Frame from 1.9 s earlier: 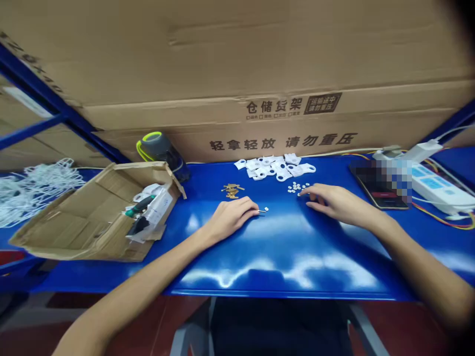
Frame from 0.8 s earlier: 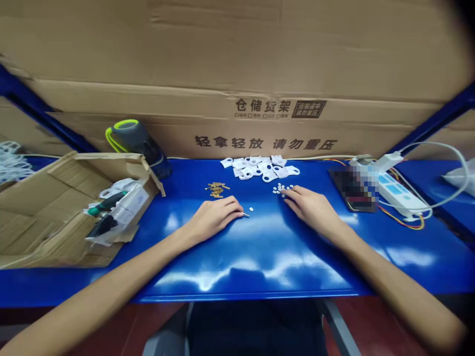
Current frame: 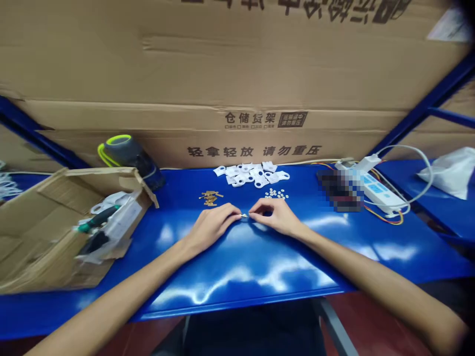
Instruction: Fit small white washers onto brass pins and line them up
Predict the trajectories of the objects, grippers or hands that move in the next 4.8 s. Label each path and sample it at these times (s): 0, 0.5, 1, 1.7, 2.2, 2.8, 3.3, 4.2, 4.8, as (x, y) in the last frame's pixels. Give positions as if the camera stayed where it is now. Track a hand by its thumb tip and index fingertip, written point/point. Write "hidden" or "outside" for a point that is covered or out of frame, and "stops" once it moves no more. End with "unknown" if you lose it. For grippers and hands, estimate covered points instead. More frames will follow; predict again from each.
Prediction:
brass pin: (243, 216) (243, 218) (243, 220) (244, 219) (243, 220) (245, 216) (244, 219) (245, 232) (247, 236)
small white washer: (245, 214) (245, 214) (247, 216) (248, 218) (246, 219) (248, 217) (245, 220) (246, 232) (249, 237)
left hand: (241, 215)/(242, 216) (239, 219)/(239, 221) (239, 221)/(240, 223) (240, 221)/(240, 222) (240, 219)/(239, 222) (242, 217)/(241, 221) (241, 221)/(241, 222) (243, 231)/(243, 232) (245, 236)/(243, 236)
right hand: (251, 215)/(250, 216) (270, 204)/(266, 204) (255, 216)/(253, 217) (251, 219)/(248, 219) (250, 221)/(245, 221) (249, 221)/(248, 219) (252, 223)/(245, 223) (249, 239)/(246, 239) (250, 243)/(251, 242)

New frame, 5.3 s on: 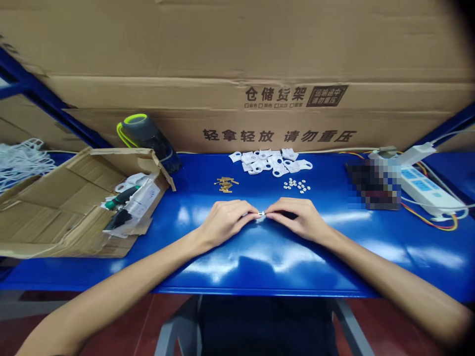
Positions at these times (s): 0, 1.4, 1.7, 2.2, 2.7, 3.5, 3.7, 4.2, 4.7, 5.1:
left hand: (257, 217)/(258, 216) (230, 192)/(230, 190) (227, 191)/(226, 192) (242, 202)/(242, 200) (250, 212)/(254, 194) (246, 203)/(248, 190) (227, 187)/(230, 183) (238, 201)/(240, 201) (241, 200)/(237, 197) (237, 197)/(236, 196)
right hand: (271, 216)/(265, 217) (267, 212)/(264, 211) (267, 211)/(265, 212) (266, 213)/(264, 213) (268, 208)/(263, 190) (269, 207)/(264, 189) (275, 203)/(270, 186) (279, 201)/(273, 187) (285, 194)/(282, 184) (279, 201)/(274, 202)

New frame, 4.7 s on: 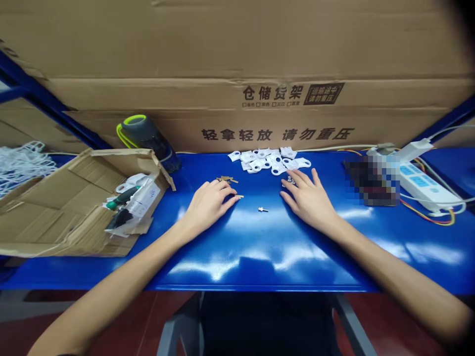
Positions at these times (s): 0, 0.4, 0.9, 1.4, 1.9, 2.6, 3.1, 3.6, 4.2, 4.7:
brass pin: (240, 197) (241, 193) (254, 204) (256, 210) (258, 212) (259, 215) (263, 219) (264, 221) (265, 227) (262, 226)
small white washer: hidden hidden hidden (264, 209) (263, 212) (265, 216) (266, 220) (267, 223) (267, 229) (263, 227)
left hand: (240, 198)/(236, 195) (237, 195)/(236, 194) (249, 205)/(249, 204) (253, 211)/(253, 210) (254, 213)/(254, 212) (255, 215)/(257, 215) (262, 219)/(261, 219) (263, 222)/(262, 223) (266, 227)/(262, 230) (265, 230)/(262, 233)
right hand: (284, 192)/(281, 182) (278, 198)/(274, 200) (271, 209)/(265, 209) (268, 214)/(263, 212) (268, 213)/(262, 213) (267, 217)/(267, 216) (269, 224)/(272, 225) (271, 224)/(268, 226) (272, 234)/(276, 239) (278, 236)/(264, 234)

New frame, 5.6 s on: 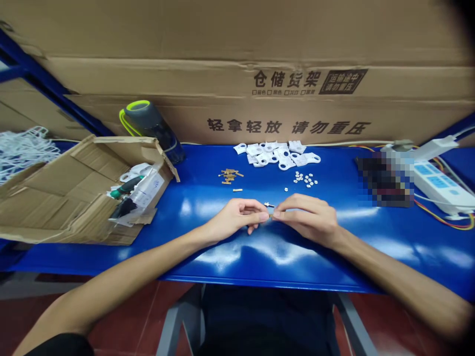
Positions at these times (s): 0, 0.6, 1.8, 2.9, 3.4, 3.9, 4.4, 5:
brass pin: (270, 216) (271, 219) (268, 209) stops
small white washer: (272, 216) (274, 221) (271, 209) (272, 209) (274, 206) (271, 207) (270, 209) (267, 205)
left hand: (274, 218)/(269, 219) (274, 221)/(271, 225) (270, 210)/(267, 212) (265, 211)/(266, 210) (262, 212)/(267, 209) (259, 211)/(265, 210) (260, 214)/(269, 212) (260, 210)/(264, 208)
right hand: (282, 218)/(274, 222) (281, 231)/(279, 234) (280, 217)/(271, 215) (275, 215)/(272, 212) (278, 210)/(275, 209) (278, 211)/(275, 210) (275, 214)/(272, 213) (273, 209)/(270, 208)

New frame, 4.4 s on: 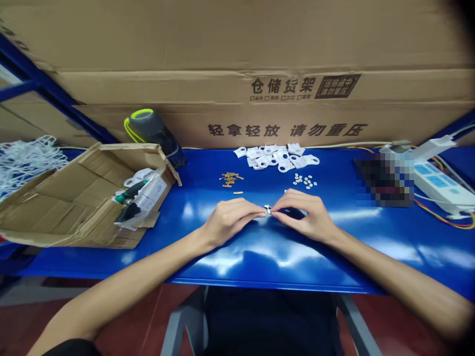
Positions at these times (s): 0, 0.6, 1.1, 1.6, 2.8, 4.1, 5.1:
brass pin: (267, 212) (266, 208) (271, 199) stops
small white washer: (269, 211) (267, 207) (268, 199) stops
brass pin: (238, 193) (238, 193) hidden hidden hidden (244, 191) (264, 203)
small white washer: (286, 191) hidden hidden hidden hidden hidden (272, 204)
left hand: (260, 216)/(269, 214) (261, 212)/(265, 210) (261, 211)/(262, 203) (260, 211)/(262, 202) (260, 211)/(262, 191) (242, 194)/(240, 196) (261, 201)/(260, 205)
right hand: (275, 215)/(271, 215) (272, 210)/(269, 210) (275, 200)/(274, 202) (276, 202)/(272, 201) (275, 205)/(273, 183) (288, 194)/(286, 195) (278, 206)/(270, 205)

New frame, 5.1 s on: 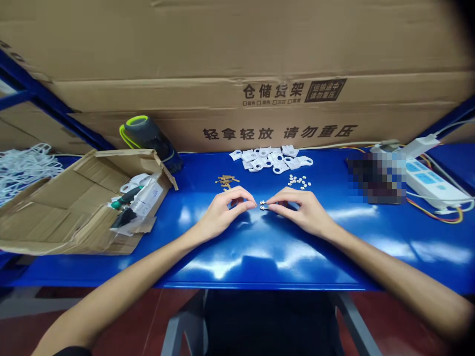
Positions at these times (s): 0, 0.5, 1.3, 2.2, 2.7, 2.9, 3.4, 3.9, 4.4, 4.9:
left hand: (256, 203)/(255, 207) (260, 210)/(261, 213) (258, 215)/(258, 209) (256, 214)/(257, 211) (255, 214)/(256, 212) (256, 214)/(256, 212) (256, 214)/(256, 210) (259, 217)/(263, 214) (258, 214)/(259, 213) (257, 214)/(258, 210)
right hand: (272, 207)/(265, 206) (268, 213)/(263, 212) (269, 208)/(264, 209) (268, 209)/(266, 207) (269, 207)/(266, 205) (269, 209)/(265, 206) (268, 212)/(265, 209) (269, 217)/(263, 216) (269, 212)/(266, 212) (270, 210)/(266, 211)

